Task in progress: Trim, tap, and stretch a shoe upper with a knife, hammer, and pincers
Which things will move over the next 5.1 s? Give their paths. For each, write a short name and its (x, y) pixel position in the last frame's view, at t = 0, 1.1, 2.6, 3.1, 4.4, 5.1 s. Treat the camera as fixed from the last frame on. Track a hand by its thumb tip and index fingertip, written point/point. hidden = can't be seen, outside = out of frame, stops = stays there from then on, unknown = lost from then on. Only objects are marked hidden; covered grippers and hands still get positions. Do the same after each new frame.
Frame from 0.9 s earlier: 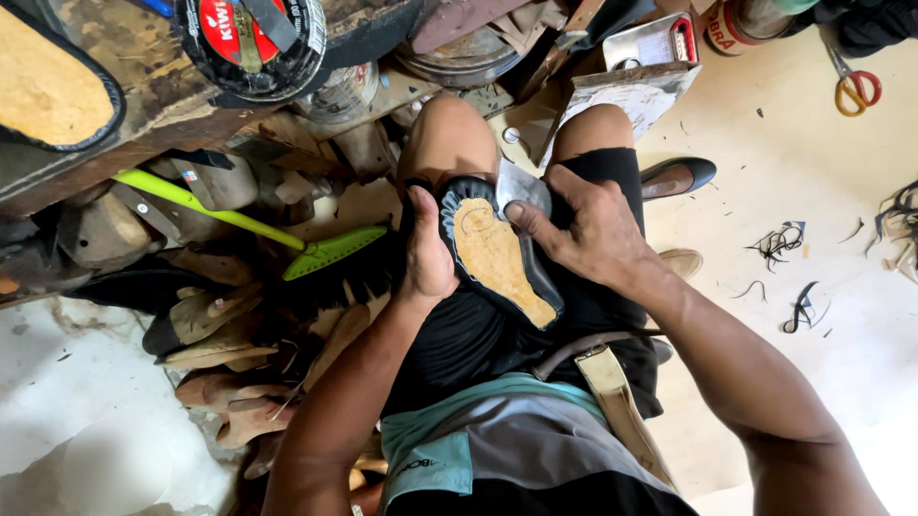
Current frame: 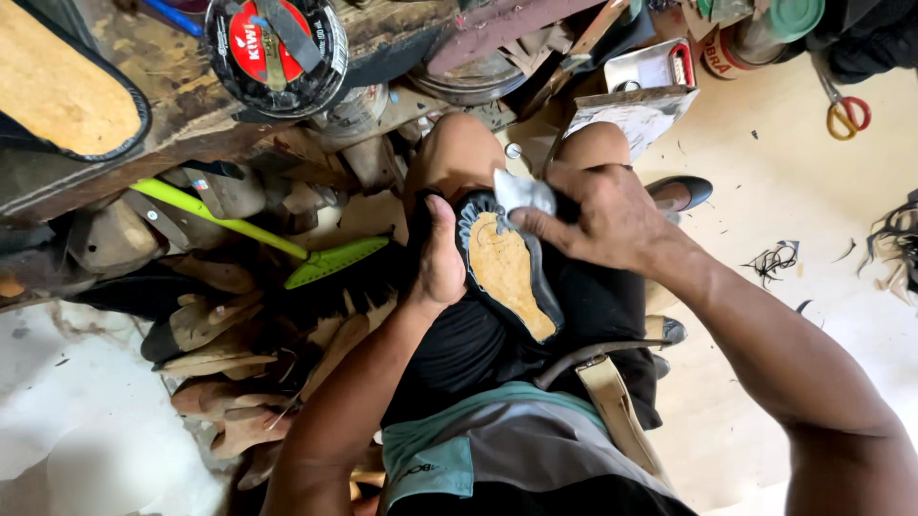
black shoe with tan insole: (506, 269) (509, 270) (528, 256) (536, 257) (543, 255) (535, 259)
wide-bladed steel knife: (531, 196) (515, 222) (584, 190) (589, 169) (590, 157) (602, 203)
left hand: (443, 197)/(500, 182) (426, 204)/(485, 186) (482, 162)/(542, 176) (507, 162)/(565, 169) (495, 154)/(581, 188) (496, 149)/(557, 178)
right hand: (517, 221)/(558, 208) (512, 238)/(544, 211) (570, 199)/(611, 201) (571, 190)/(617, 187) (583, 181)/(561, 130) (593, 230)/(637, 203)

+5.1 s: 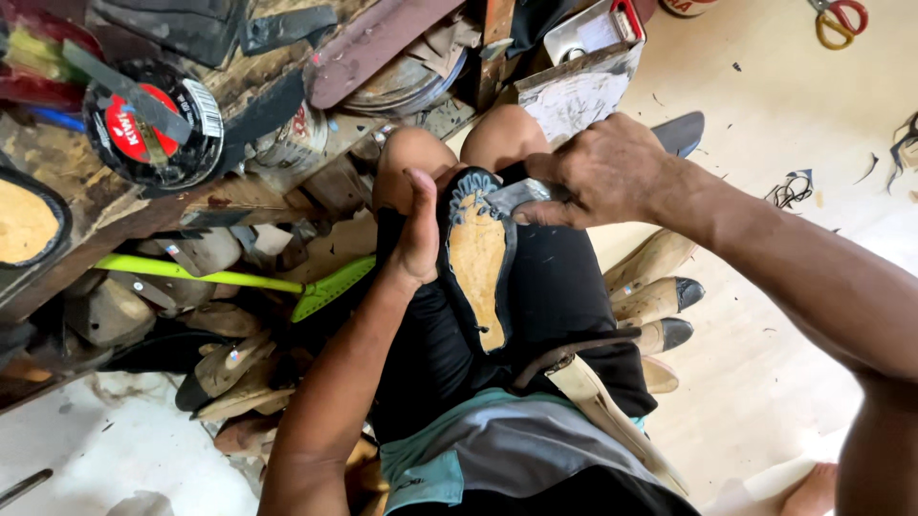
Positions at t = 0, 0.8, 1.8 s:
black shoe with tan insole: (478, 262) (478, 259) (473, 226)
wide-bladed steel knife: (525, 195) (526, 186) (527, 167)
left hand: (411, 163)/(484, 176) (421, 167)/(490, 172) (453, 145)/(453, 169)
right hand: (519, 225)/(562, 186) (520, 213)/(563, 195) (515, 200)/(553, 182)

